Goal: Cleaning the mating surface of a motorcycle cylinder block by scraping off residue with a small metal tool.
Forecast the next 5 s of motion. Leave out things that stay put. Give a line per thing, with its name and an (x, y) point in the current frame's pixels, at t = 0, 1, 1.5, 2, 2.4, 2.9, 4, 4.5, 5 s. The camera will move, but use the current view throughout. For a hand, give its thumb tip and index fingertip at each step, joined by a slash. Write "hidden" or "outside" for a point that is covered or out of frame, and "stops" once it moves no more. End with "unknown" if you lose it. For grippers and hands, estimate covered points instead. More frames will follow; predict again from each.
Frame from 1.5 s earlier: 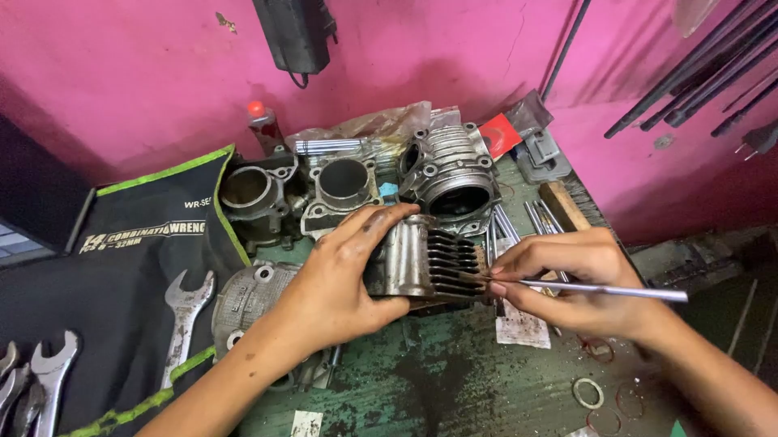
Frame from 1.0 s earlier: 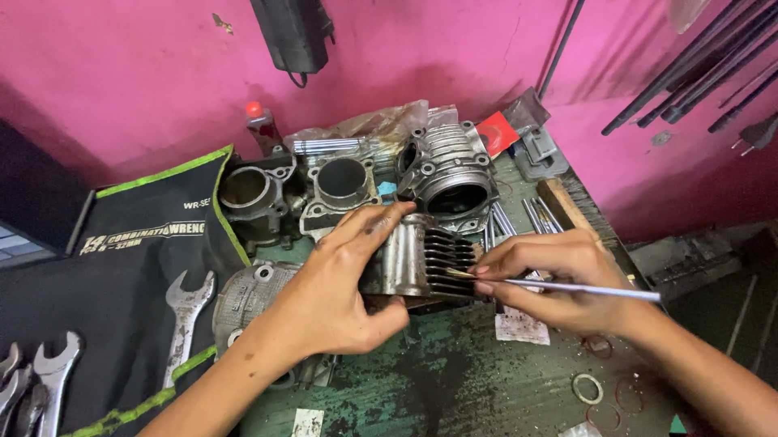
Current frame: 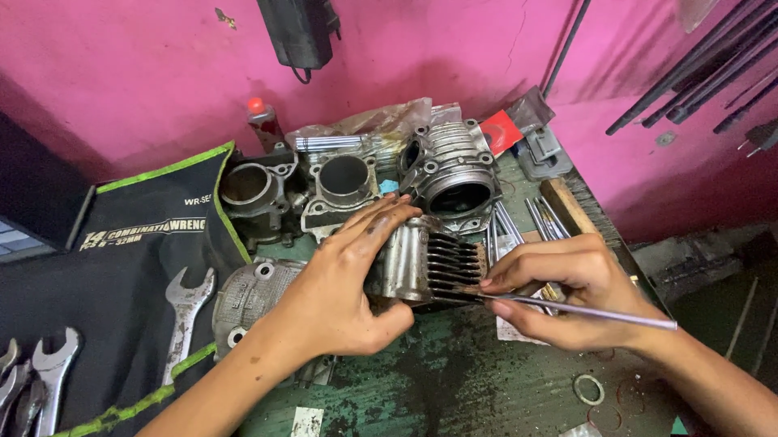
thin silver-handled brush: (564, 307) (546, 300) (575, 300) (579, 297) (559, 288) (548, 294) (554, 285) (560, 281) (556, 290)
left hand: (400, 303)/(418, 210) (403, 302)/(416, 208) (401, 300)/(414, 206) (401, 299)/(415, 206) (401, 301)/(417, 207) (404, 300)/(419, 206) (400, 306)/(419, 202) (406, 306)/(421, 197) (426, 301)/(418, 201)
right hand: (491, 307)/(495, 300) (487, 311)/(480, 290) (503, 304)/(505, 288) (504, 302)/(512, 291) (504, 294)/(498, 289) (495, 301)/(492, 293) (508, 298)/(503, 291) (514, 300)/(500, 282) (511, 307)/(488, 285)

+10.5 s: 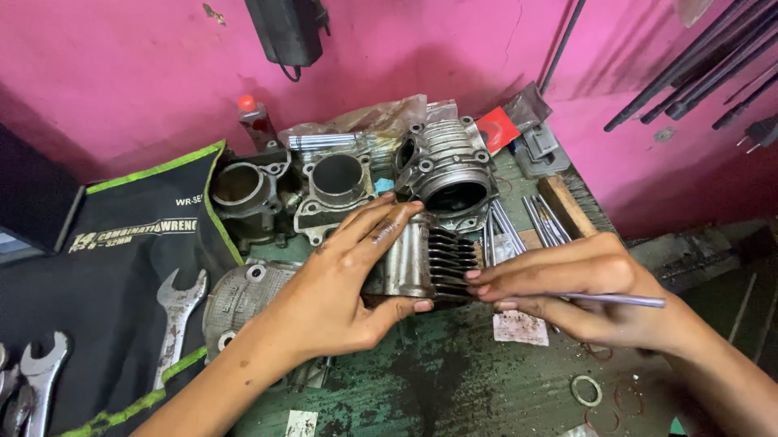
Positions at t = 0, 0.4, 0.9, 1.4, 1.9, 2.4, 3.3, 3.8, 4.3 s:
thin silver-handled brush: (557, 294) (560, 299) (550, 295) (546, 295) (548, 295) (550, 297) (547, 308) (548, 319) (551, 322)
left hand: (427, 306)/(417, 205) (426, 310)/(418, 206) (427, 310)/(419, 205) (426, 308)/(416, 204) (426, 309)/(418, 206) (428, 314)/(425, 210) (428, 319)/(431, 213) (430, 322)/(435, 216) (432, 321)/(437, 218)
right hand: (514, 310)/(483, 293) (514, 313)/(489, 290) (504, 307)/(485, 280) (502, 306)/(477, 284) (501, 308)/(477, 283) (508, 309)/(479, 291) (505, 315)/(482, 295) (508, 326)/(479, 302) (501, 329)/(472, 301)

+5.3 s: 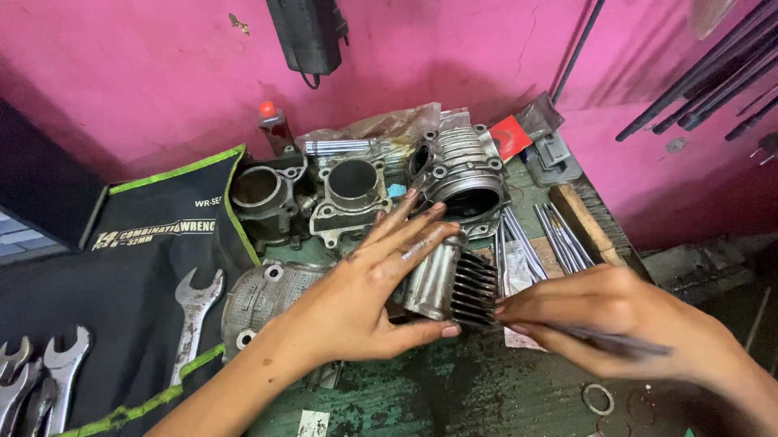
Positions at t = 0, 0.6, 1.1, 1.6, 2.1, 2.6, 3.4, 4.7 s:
thin silver-handled brush: (574, 330) (565, 318) (560, 326) (560, 320) (588, 323) (572, 321) (564, 322) (595, 294)
left hand: (452, 335)/(454, 225) (446, 323)/(447, 215) (452, 333)/(454, 222) (449, 330)/(450, 217) (448, 328)/(453, 221) (445, 326)/(451, 219) (434, 316)/(450, 210) (432, 302)/(428, 214)
right hand: (521, 337)/(497, 317) (514, 316)/(490, 294) (509, 327)/(482, 302) (510, 324)/(482, 301) (524, 324)/(506, 301) (516, 318)/(489, 295) (531, 324)/(489, 303) (534, 314)/(516, 292)

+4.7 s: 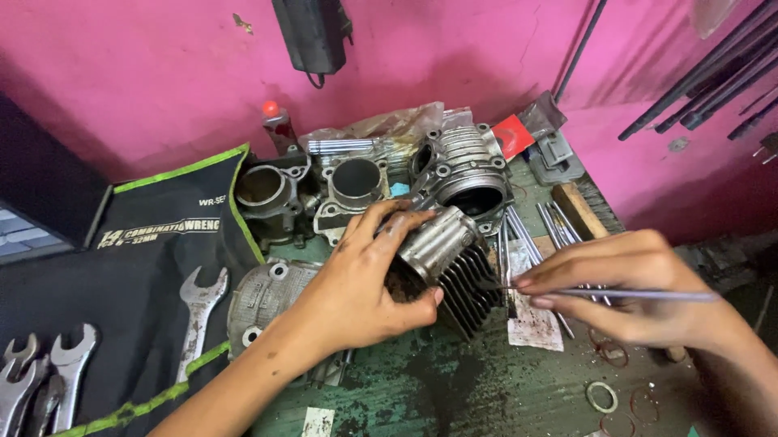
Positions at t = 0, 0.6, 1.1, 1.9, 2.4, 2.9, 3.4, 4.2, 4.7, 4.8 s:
thin silver-handled brush: (598, 291) (585, 256) (557, 240) (555, 213) (561, 208) (567, 219) (571, 223) (589, 201) (570, 195) (578, 202)
left hand: (436, 299)/(431, 212) (458, 311)/(422, 208) (459, 313)/(401, 210) (467, 328)/(400, 213) (466, 336)/(403, 217) (461, 322)/(415, 223) (454, 320)/(421, 222) (431, 317)/(430, 224) (434, 315)/(427, 221) (431, 312)/(421, 219)
right hand: (538, 312)/(520, 290) (526, 252)/(522, 239) (507, 247)/(507, 233) (507, 226)/(519, 194) (511, 221)/(531, 200) (509, 235)/(513, 227) (518, 241)/(534, 231) (534, 224)/(544, 211) (520, 222)/(528, 207) (526, 233)/(530, 217)

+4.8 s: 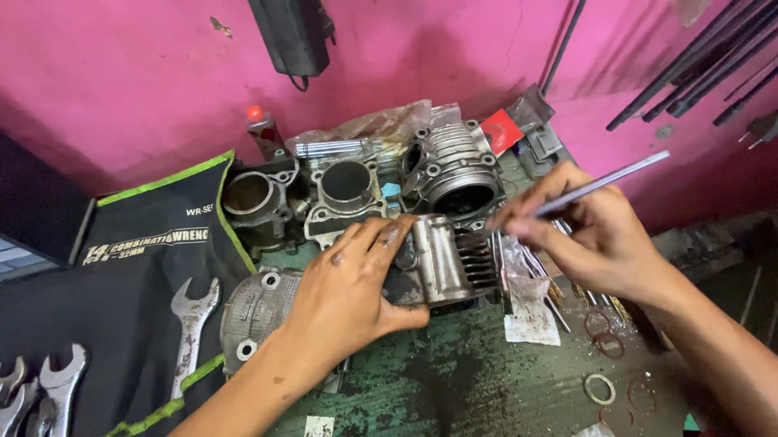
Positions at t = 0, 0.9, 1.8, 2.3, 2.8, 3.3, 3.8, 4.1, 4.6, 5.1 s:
thin silver-handled brush: (566, 198) (563, 200) (582, 183) (570, 204) (575, 213) (550, 227) (580, 222) (581, 252) (580, 259) (590, 254)
left hand: (425, 313)/(410, 220) (436, 315)/(415, 223) (430, 301)/(406, 210) (446, 312)/(406, 221) (447, 314)/(392, 225) (449, 312)/(404, 233) (421, 315)/(411, 198) (423, 314)/(417, 214) (425, 312)/(419, 218) (436, 312)/(421, 214)
right hand: (515, 231)/(519, 215) (506, 224)/(518, 217) (541, 200)/(557, 191) (514, 229)/(530, 226) (519, 233)/(528, 228) (509, 245)/(514, 241) (526, 234)/(534, 236) (521, 256)/(550, 262) (514, 262)/(550, 268) (520, 259)/(547, 264)

